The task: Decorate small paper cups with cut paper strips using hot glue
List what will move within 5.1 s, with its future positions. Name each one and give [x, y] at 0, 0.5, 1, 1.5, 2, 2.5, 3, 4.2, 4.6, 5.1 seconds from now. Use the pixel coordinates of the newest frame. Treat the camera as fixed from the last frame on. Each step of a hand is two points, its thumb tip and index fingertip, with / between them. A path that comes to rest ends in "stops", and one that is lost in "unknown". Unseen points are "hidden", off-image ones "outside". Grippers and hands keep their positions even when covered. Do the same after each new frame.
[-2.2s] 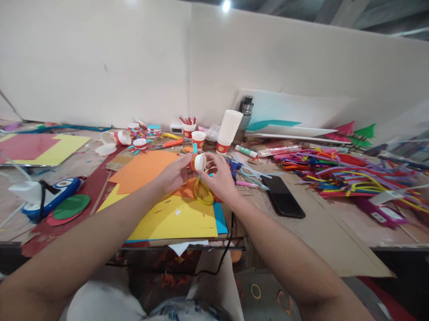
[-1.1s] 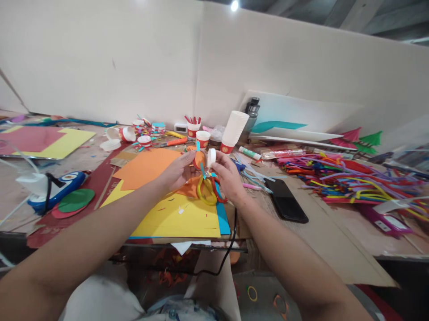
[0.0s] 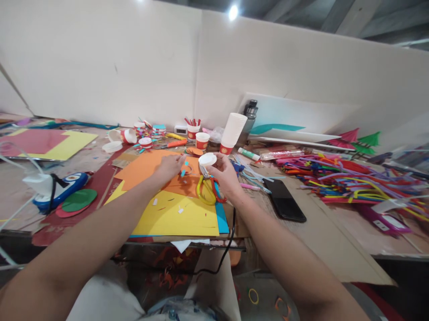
white paper cup base: [208, 160] [205, 157] [200, 155] [180, 140] [188, 147] [193, 150] [194, 149] [193, 149] stops
blue hot glue gun: [237, 168] [237, 168] [237, 168] [233, 165] [235, 147] [223, 149] [222, 149] [222, 150] [222, 150] [218, 151]
left hand: [186, 158]/[184, 163] [198, 154]/[205, 157] [193, 148]/[205, 150] [174, 135]/[178, 136] [184, 145]/[189, 144] [190, 150]/[195, 145] [191, 150]/[195, 143] [190, 150]/[193, 142] [189, 150]/[193, 143] [187, 145]/[192, 146]
right hand: [205, 166]/[211, 156] [202, 167]/[210, 152] [202, 168]/[209, 151] [226, 172]/[229, 170] [230, 161]/[229, 153] [215, 162]/[215, 157] [214, 162]/[214, 158] [215, 164]/[215, 158] [215, 163]/[216, 155] [212, 166]/[212, 160]

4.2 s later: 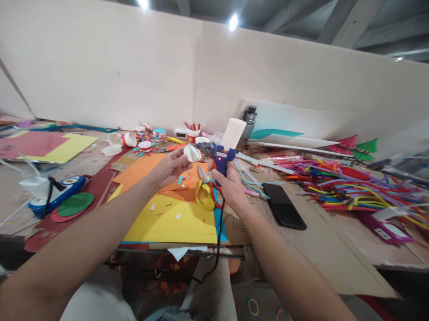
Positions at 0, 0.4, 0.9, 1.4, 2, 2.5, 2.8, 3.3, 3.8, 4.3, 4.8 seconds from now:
white paper cup base: [192, 153] [192, 153] [189, 153] [189, 155] [188, 152] [187, 150] [186, 150] [181, 143] stops
left hand: [189, 155]/[192, 147] [188, 155]/[192, 148] [186, 150]/[191, 151] [185, 149]/[191, 151] [183, 147]/[190, 149] [182, 147]/[189, 149] [182, 146]/[188, 149] [178, 144]/[177, 142] [177, 143]/[176, 142] [177, 143]/[175, 141] [174, 141]/[176, 139]

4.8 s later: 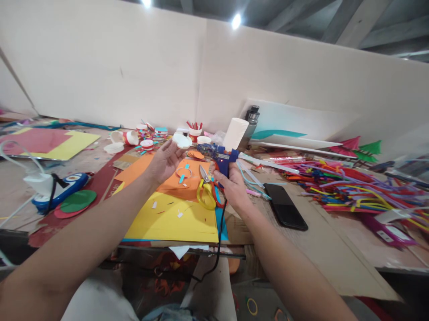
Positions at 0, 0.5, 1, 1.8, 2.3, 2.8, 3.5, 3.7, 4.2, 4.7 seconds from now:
white paper cup base: [182, 141] [181, 141] [182, 140] [184, 144] [186, 145] [188, 147] [191, 150] stops
blue hot glue gun: [223, 157] [224, 156] [226, 155] [227, 154] [228, 154] [230, 153] [230, 154] [229, 154] [230, 154] [235, 165]
left hand: [177, 140]/[179, 137] [176, 139]/[179, 138] [176, 140]/[180, 139] [178, 142]/[183, 139] [181, 144]/[187, 138] [182, 146]/[188, 143] [185, 150]/[191, 148] [185, 149]/[190, 145] [185, 150]/[189, 143] [187, 149]/[192, 148]

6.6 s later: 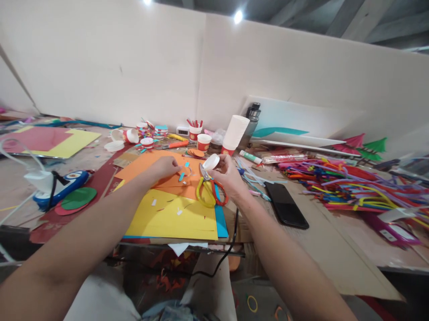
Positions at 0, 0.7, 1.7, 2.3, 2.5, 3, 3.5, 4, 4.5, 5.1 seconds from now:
white paper cup base: [211, 163] [201, 167] [205, 163] [205, 164] [205, 164] [204, 165] stops
red-orange cup base with blue strips: [184, 171] [192, 165] [199, 161] [197, 163] stops
left hand: [180, 168]/[176, 169] [190, 162]/[187, 161] [200, 164]/[193, 162] [200, 174]/[203, 154] [199, 174]/[203, 153] [199, 175]/[204, 154] [200, 175]/[204, 154] [199, 170]/[203, 155] [196, 159]/[204, 160] [197, 161]/[205, 162]
right hand: [206, 170]/[215, 162] [196, 173]/[204, 166] [201, 169]/[209, 160] [203, 172]/[209, 160] [203, 173]/[208, 160] [201, 174]/[206, 160] [202, 175]/[205, 159] [200, 172]/[204, 161] [205, 164]/[204, 161] [202, 167]/[203, 154]

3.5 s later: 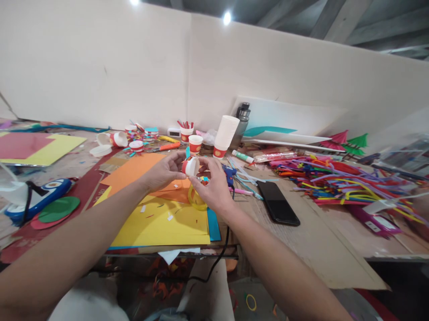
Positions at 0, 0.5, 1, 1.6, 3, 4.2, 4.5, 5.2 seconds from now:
red-orange cup base with blue strips: [186, 166] [185, 164] [186, 165] [187, 166] [186, 165] [195, 166] [193, 167] [187, 170]
left hand: [189, 177]/[193, 155] [188, 172]/[193, 157] [185, 161]/[194, 161] [186, 163]/[195, 164] [188, 174]/[193, 160] [193, 167]/[196, 170] [190, 162]/[199, 166] [187, 156]/[198, 162]
right hand: [191, 177]/[194, 161] [190, 174]/[194, 163] [195, 166]/[195, 162] [191, 169]/[192, 156] [195, 171]/[198, 154] [197, 167]/[198, 168] [197, 165]/[203, 167] [190, 176]/[192, 158]

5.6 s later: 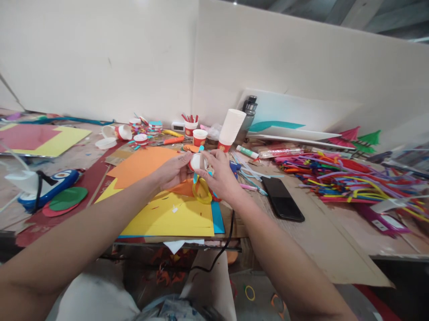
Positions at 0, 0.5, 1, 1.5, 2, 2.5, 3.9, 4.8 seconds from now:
white paper cup base: [198, 162] [199, 163] [197, 162] [198, 160] [200, 166] [206, 166] [197, 169] [177, 166]
red-orange cup base with blue strips: [192, 164] [192, 165] [192, 165] [194, 165] [198, 160] [203, 160] [197, 162] [177, 172]
left hand: [194, 151]/[202, 156] [194, 153]/[202, 157] [193, 150]/[202, 158] [192, 149]/[204, 154] [194, 159]/[200, 156] [195, 156]/[199, 163] [197, 165]/[199, 166] [177, 153]/[171, 158]
right hand: [196, 169]/[196, 152] [196, 170]/[197, 153] [199, 165]/[199, 154] [208, 157]/[207, 149] [203, 163]/[204, 162] [205, 162]/[208, 162] [197, 169]/[202, 159] [198, 179]/[199, 174]

